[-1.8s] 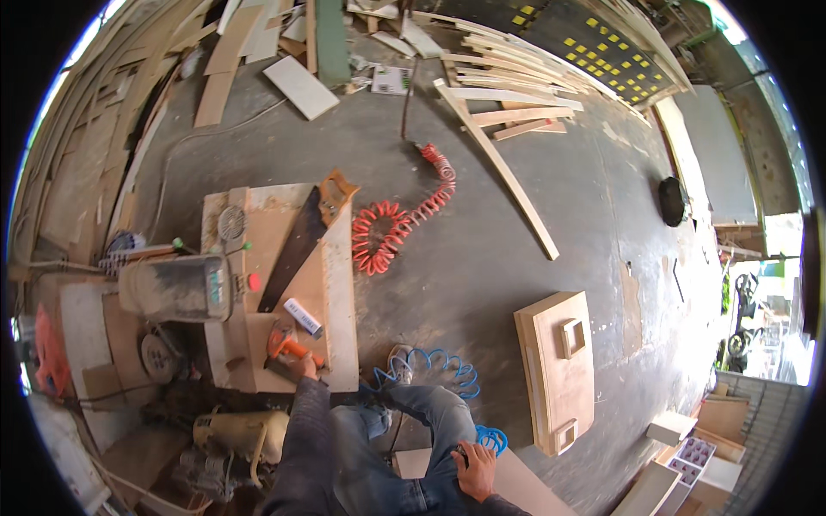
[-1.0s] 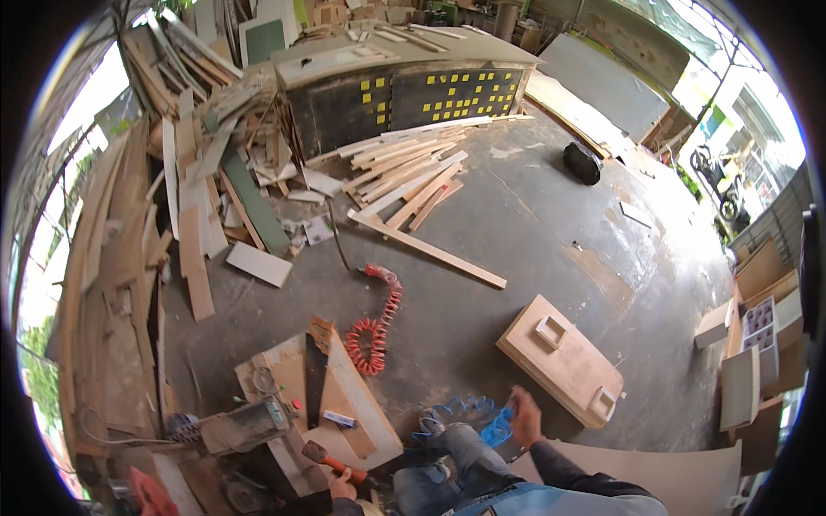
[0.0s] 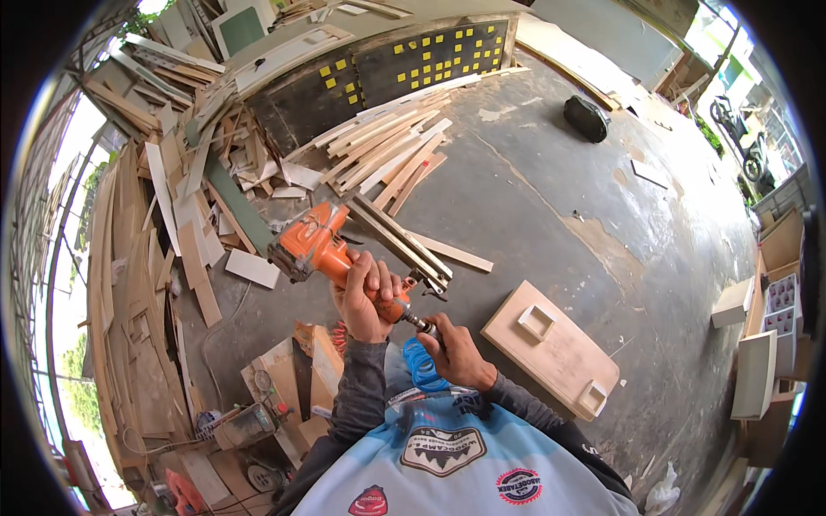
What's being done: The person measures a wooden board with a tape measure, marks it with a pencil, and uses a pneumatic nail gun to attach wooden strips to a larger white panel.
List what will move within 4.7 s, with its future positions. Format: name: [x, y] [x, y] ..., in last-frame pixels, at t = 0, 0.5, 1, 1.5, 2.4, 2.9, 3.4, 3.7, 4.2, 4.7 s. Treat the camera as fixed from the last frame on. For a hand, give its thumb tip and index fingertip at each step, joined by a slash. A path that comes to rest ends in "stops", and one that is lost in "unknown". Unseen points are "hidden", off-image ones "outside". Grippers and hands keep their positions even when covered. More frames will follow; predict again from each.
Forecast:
orange pneumatic nail gun: [348, 255] [361, 190] [295, 126] [284, 90] [358, 76] [342, 81] [308, 90] [296, 99] [298, 100] [357, 109]
blue coiled air hose: [423, 364] [418, 337] [370, 267] [350, 224] [377, 166] [355, 165] [310, 171] [303, 174] [300, 179] [353, 210]
left hand: [364, 256]/[359, 260] [396, 203]/[384, 199] [321, 132]/[313, 134] [306, 99]/[297, 98] [359, 83]/[348, 74] [326, 116]/[309, 95] [270, 108]/[273, 110] [252, 121]/[265, 119] [251, 128]/[267, 123] [270, 158]/[272, 160]
right hand: [419, 338]/[425, 322] [401, 285]/[411, 281] [322, 196]/[327, 195] [299, 151]/[298, 140] [356, 102]/[361, 101] [340, 90]/[338, 95] [306, 96]/[302, 101] [296, 102]/[293, 107] [297, 103]/[294, 109] [351, 119]/[358, 118]

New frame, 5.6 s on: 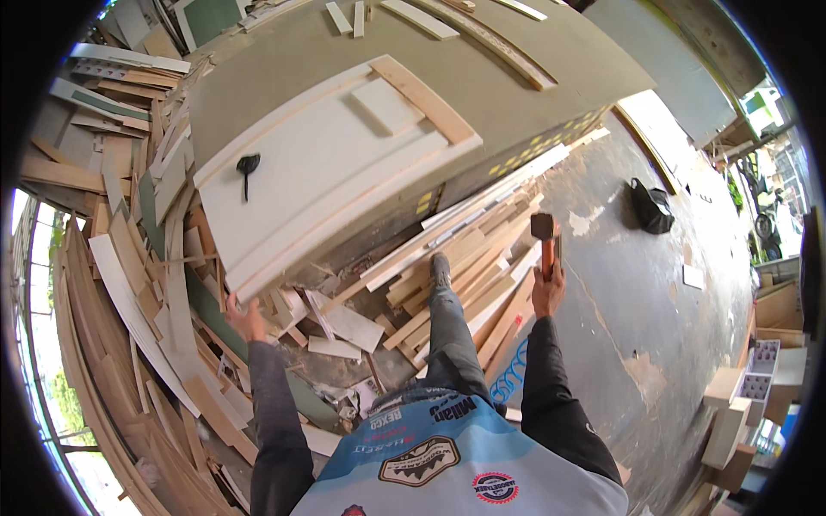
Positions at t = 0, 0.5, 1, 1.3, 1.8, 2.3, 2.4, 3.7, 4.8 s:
orange pneumatic nail gun: [547, 241] [504, 109] [494, 104] stops
blue coiled air hose: [510, 377] [561, 225] [517, 157] [452, 205] stops
long white wooden strip: [346, 206] [346, 206] [346, 206] [346, 219] [350, 223] [347, 223] [346, 223] [333, 222] [340, 225]
left hand: [253, 299]/[233, 291] [248, 308]/[229, 296] [234, 307]/[221, 317] [235, 300]/[223, 305] [239, 296]/[231, 301] [234, 295]/[230, 297] [233, 295]/[230, 297] [246, 291]/[238, 292] [249, 299]/[243, 301]
right hand: [537, 268]/[553, 257] [503, 126]/[509, 111] [495, 121]/[496, 103] [450, 152]/[432, 138] [454, 156]/[438, 143] stops

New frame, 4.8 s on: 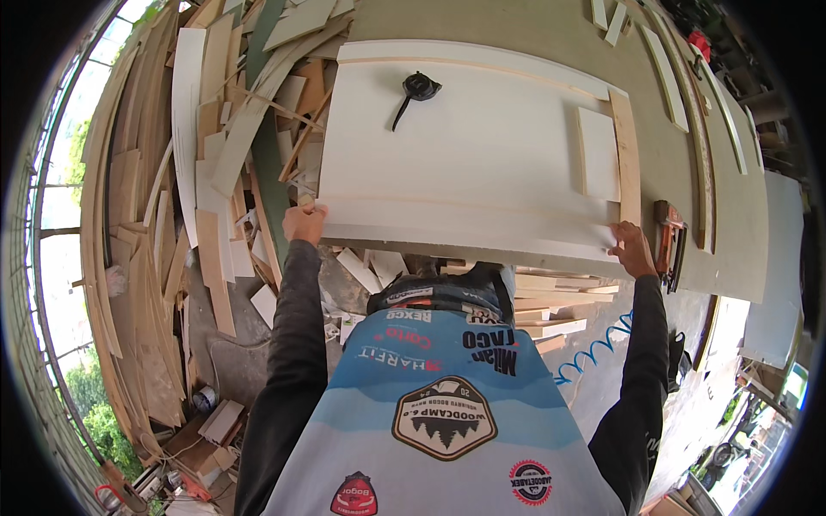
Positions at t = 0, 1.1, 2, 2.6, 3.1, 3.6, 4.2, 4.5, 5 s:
long white wooden strip: [470, 221] [460, 225] [456, 226] [460, 232] [468, 225] [469, 225] [466, 228] [466, 228] [453, 234]
left hand: [323, 209]/[315, 203] [311, 203]/[304, 196] [307, 203]/[300, 199] [306, 207]/[300, 202] [320, 208]/[309, 202] [320, 206]/[313, 202] [318, 209]/[309, 204] [316, 211]/[307, 206] [305, 211]/[300, 206]
right hand: [612, 254]/[612, 230] [609, 251]/[608, 228] [610, 248]/[607, 226] [610, 249]/[612, 232] [611, 243]/[612, 236] [607, 236]/[615, 232] [608, 237]/[614, 229] [603, 239]/[613, 231] [599, 238]/[604, 241]

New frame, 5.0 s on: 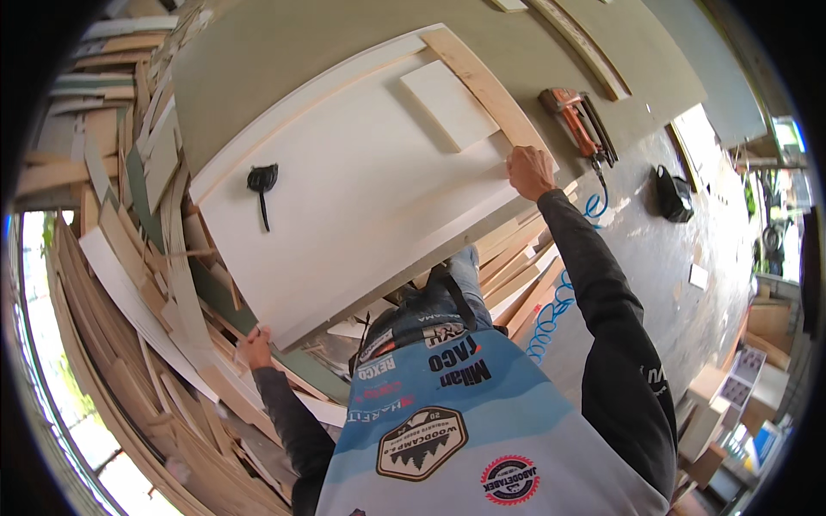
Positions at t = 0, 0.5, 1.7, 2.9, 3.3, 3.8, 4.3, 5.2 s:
orange pneumatic nail gun: [577, 121] [577, 121] [569, 120] [551, 183] [550, 182] [546, 183] [530, 211] [404, 233]
blue coiled air hose: [558, 299] [558, 299] [558, 299] [586, 339] [587, 338] [581, 343] [568, 352] [510, 364]
long white wooden strip: [394, 254] [388, 252] [440, 212] [417, 242] [416, 241] [410, 238] [394, 241] [386, 259]
left hand: [266, 329]/[260, 327] [256, 331]/[246, 329] [451, 221]/[458, 201] [454, 217]/[466, 198] [454, 218]/[465, 199] [454, 218]/[468, 198] [301, 319]/[286, 305] [283, 334]/[275, 330]
right hand: [506, 171]/[514, 170] [469, 199]/[498, 181] [566, 144]/[579, 138] [557, 202]/[547, 197] [556, 201]/[544, 196] [553, 204]/[541, 197] [538, 230]/[524, 217] [427, 261]/[410, 246]

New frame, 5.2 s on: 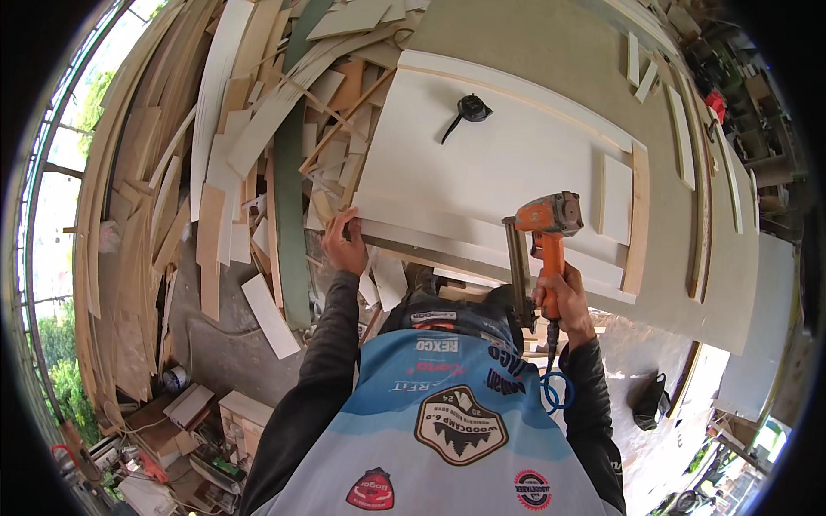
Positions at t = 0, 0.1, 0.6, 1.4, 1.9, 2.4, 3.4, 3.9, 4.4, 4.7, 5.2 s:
orange pneumatic nail gun: [542, 245] [534, 236] [433, 202] [389, 200] [495, 226] [487, 229] [551, 262] [555, 259] [591, 277] [606, 284] [626, 291]
blue coiled air hose: [556, 391] [554, 385] [528, 346] [512, 336] [545, 372] [538, 378] [544, 408] [546, 406] [566, 413] [577, 415] [599, 414]
left hand: [356, 221]/[354, 210] [357, 221]/[355, 211] [355, 221]/[355, 210] [355, 222]/[355, 212] [390, 231]/[384, 206] [429, 239]/[432, 208] [487, 254]/[497, 225] [486, 254]/[497, 226] [505, 261]/[519, 233] [530, 268]/[546, 242] [531, 267]/[544, 243]
right hand: [544, 277]/[535, 258] [535, 271]/[525, 251] [443, 239]/[438, 225] [402, 233]/[398, 218] [494, 264]/[486, 250] [484, 271]/[480, 262] [537, 297]/[533, 290] [537, 295]/[533, 292] [572, 306]/[567, 304] [589, 313]/[583, 305] [606, 317]/[599, 316]

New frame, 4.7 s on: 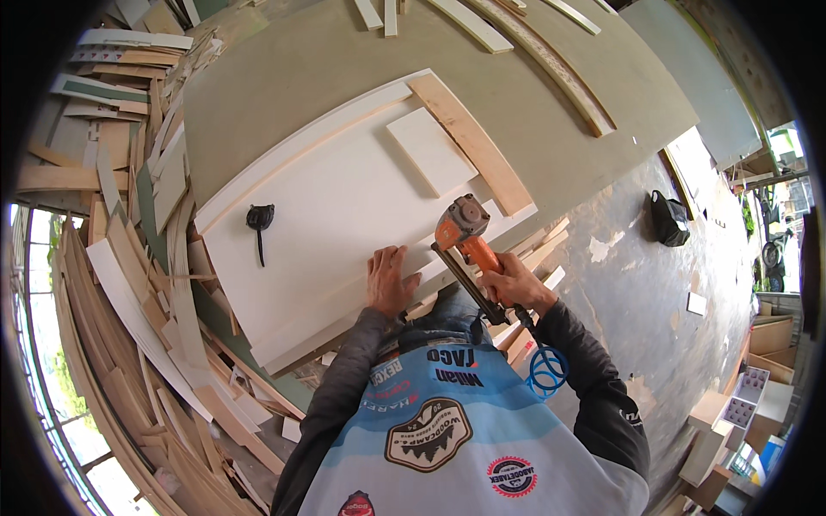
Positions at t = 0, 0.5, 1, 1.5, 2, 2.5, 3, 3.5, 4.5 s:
orange pneumatic nail gun: [469, 245] [493, 231] [572, 156] [569, 157] stops
blue coiled air hose: [546, 370] [568, 353] [587, 293] [570, 259] [563, 291] stops
large white panel with wooden strips: [359, 217] [359, 217] [359, 217] [359, 217] [359, 217] [359, 219] [361, 221] [359, 211] [315, 221]
long white wooden strip: [385, 279] [385, 279] [385, 279] [385, 279] [385, 279] [389, 280] [393, 282] [398, 275] [368, 147]
left hand: [414, 278]/[404, 248] [413, 278]/[404, 250] [400, 286]/[376, 261] [381, 296]/[354, 279] [383, 297]/[355, 283] [396, 293]/[370, 283] [292, 213]/[277, 204] [223, 214]/[215, 210] [371, 361]/[367, 353]
right hand: [481, 278]/[475, 272] [501, 266]/[497, 267] [568, 179]/[577, 163] [555, 174]/[566, 159] [482, 259]/[485, 263] [467, 249]/[468, 249] [396, 294]/[428, 287] [400, 282]/[427, 273] [323, 148]/[333, 126]

